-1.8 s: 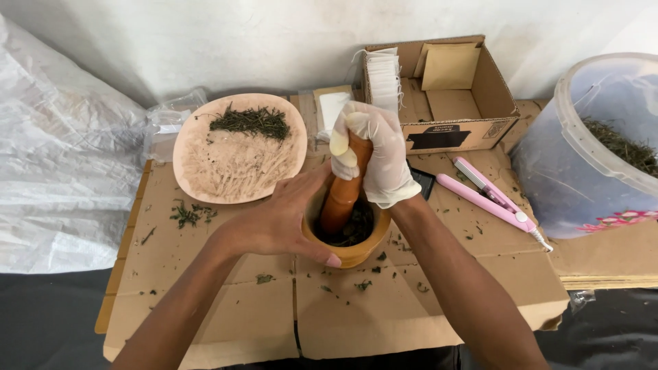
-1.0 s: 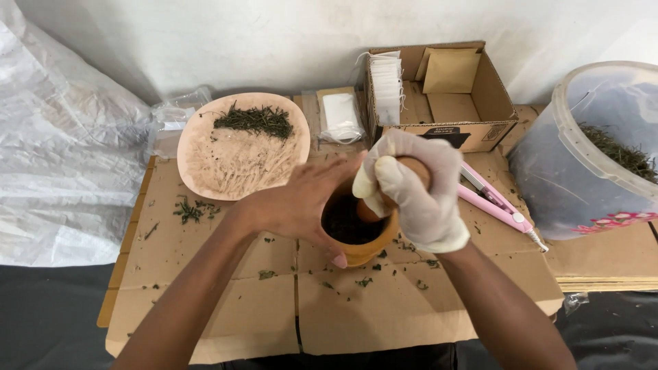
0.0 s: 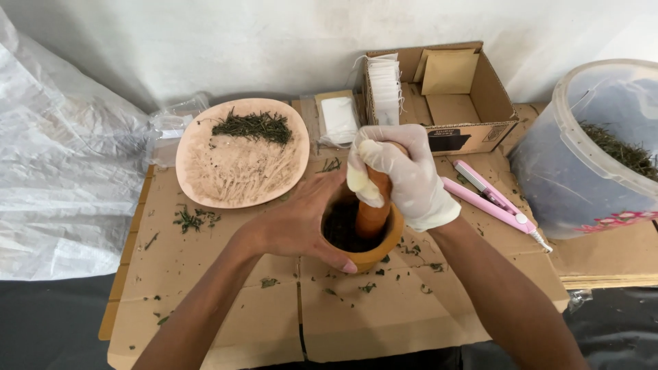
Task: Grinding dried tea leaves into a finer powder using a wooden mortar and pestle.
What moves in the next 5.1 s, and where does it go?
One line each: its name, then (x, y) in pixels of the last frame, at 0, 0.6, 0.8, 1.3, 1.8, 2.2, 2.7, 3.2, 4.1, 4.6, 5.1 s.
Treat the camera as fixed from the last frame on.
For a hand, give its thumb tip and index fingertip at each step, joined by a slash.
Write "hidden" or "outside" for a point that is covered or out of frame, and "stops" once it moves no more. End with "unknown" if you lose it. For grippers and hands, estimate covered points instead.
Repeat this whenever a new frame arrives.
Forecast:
wooden pestle: (376, 192) (358, 185) (361, 189) (395, 187) (366, 186) (377, 206) (367, 180) (379, 203) (358, 195) (372, 182) (365, 193)
left hand: (357, 268)/(359, 170) (361, 277)/(353, 166) (360, 278)/(347, 165) (365, 294)/(370, 164) (367, 279)/(368, 171) (369, 279)/(367, 165) (366, 276)/(360, 178) (392, 265)/(360, 171) (375, 274)/(367, 167) stops
right hand: (360, 149)/(365, 181) (376, 104)/(354, 138) (358, 109)/(354, 146) (386, 124)/(373, 161) (397, 103)/(372, 139) (375, 133)/(371, 182) (392, 110)/(363, 143) (363, 145)/(359, 184) (348, 131)/(340, 162) (370, 113)/(354, 143) (371, 118)/(357, 154)

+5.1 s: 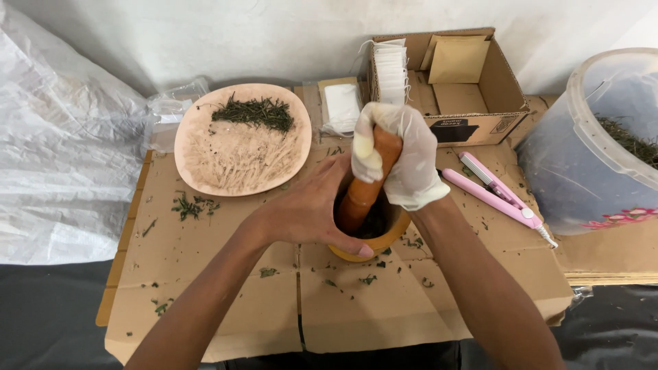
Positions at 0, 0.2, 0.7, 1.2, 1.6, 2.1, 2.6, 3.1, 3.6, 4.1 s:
wooden pestle: (367, 182) (369, 194) (369, 175) (374, 196) (372, 170) (362, 187) (375, 174) (383, 207) (369, 174) (371, 193)
left hand: (376, 265)/(365, 152) (373, 263)/(367, 162) (370, 264)/(365, 165) (376, 263)/(366, 159) (376, 261)/(359, 154) (383, 259)/(353, 152) (372, 260)/(351, 148) (370, 263)/(356, 150) stops
right hand: (376, 102)/(360, 141) (360, 124)/(353, 163) (356, 123)/(345, 151) (354, 144)/(352, 170) (396, 108)/(380, 136) (334, 134)/(330, 164) (368, 121)/(355, 150) (342, 218)/(335, 233) (389, 102)/(368, 146) (345, 171)/(350, 200)

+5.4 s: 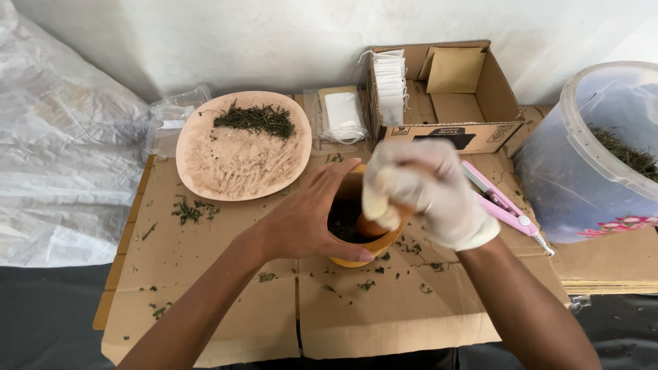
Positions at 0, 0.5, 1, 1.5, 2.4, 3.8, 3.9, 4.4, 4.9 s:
wooden pestle: (392, 206) (365, 192) (379, 233) (387, 199) (377, 182) (375, 198) (380, 194) (365, 169) (362, 186)
left hand: (371, 267)/(359, 162) (373, 265)/(358, 170) (367, 261)/(358, 163) (370, 266)/(359, 167) (368, 267)/(357, 164) (366, 272)/(358, 151) (363, 267)/(361, 142) (365, 254)/(356, 145) (367, 252)/(353, 154)
right hand: (373, 177)/(370, 210) (352, 133)/(340, 167) (340, 249)/(348, 232) (370, 150)/(371, 171) (408, 119)/(389, 139) (379, 132)/(374, 162) (375, 138)/(371, 161) (394, 100)/(385, 121) (331, 159)/(331, 160)

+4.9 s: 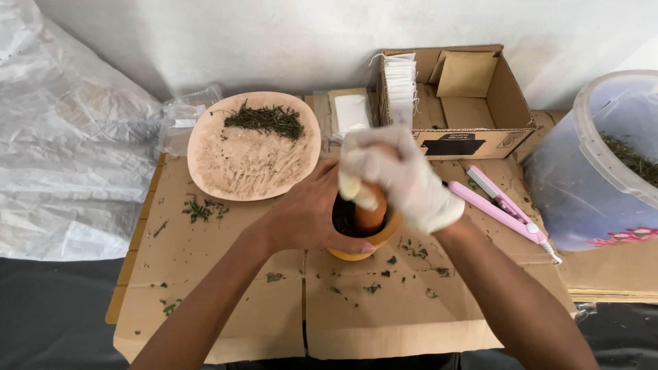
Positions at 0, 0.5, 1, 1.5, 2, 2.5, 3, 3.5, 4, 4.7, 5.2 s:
wooden pestle: (373, 193) (372, 173) (399, 197) (365, 193) (377, 196) (370, 204) (359, 181) (386, 215) (387, 182) (382, 191) (411, 193)
right hand: (343, 166)/(342, 167) (400, 108)/(388, 126) (408, 160)/(397, 180) (372, 138)/(363, 159) (416, 132)/(383, 159) (344, 178)/(337, 181) (330, 138)/(325, 155) (336, 211)/(348, 234) (400, 119)/(388, 145) (386, 139)/(372, 166) (475, 125)/(447, 166)

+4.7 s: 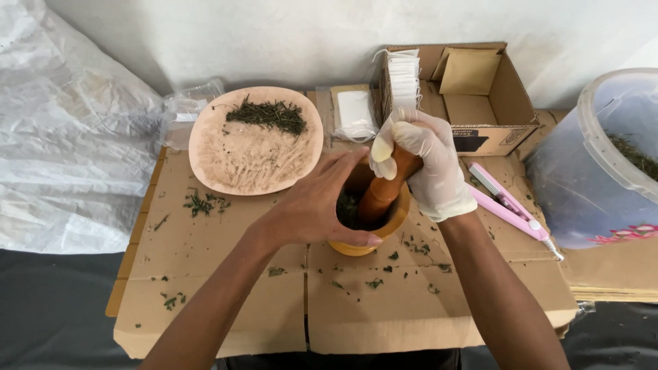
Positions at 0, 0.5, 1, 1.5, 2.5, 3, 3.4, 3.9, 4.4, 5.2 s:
wooden pestle: (389, 182) (421, 181) (389, 182) (384, 184) (376, 182) (394, 181) (376, 186) (380, 190) (380, 190) (369, 192)
right hand: (394, 129)/(379, 156) (488, 112)/(457, 155) (398, 115)/(381, 136) (386, 146)/(372, 162) (400, 125)/(382, 145) (432, 122)/(407, 148) (395, 133)/(370, 158) (392, 137)/(372, 161) (391, 144)/(371, 164) (360, 152)/(351, 178)

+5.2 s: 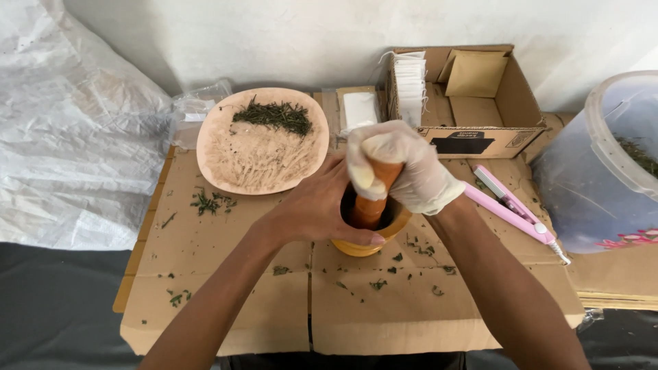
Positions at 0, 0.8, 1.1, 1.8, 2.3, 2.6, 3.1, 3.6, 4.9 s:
wooden pestle: (374, 192) (379, 172) (387, 203) (382, 169) (387, 183) (381, 168) (420, 174) (379, 167) (403, 193)
left hand: (389, 250)/(376, 152) (385, 248)/(374, 156) (390, 250)/(378, 154) (386, 250)/(374, 153) (391, 252)/(372, 147) (394, 242)/(347, 146) (368, 250)/(357, 152) (364, 256)/(369, 154) (369, 260)/(364, 163)
right hand: (366, 153)/(356, 179) (403, 107)/(392, 132) (373, 185)/(362, 209) (415, 96)/(397, 119) (349, 139)/(354, 161) (365, 114)/(372, 128) (412, 130)/(417, 139) (378, 118)/(381, 126) (377, 164)/(381, 174)

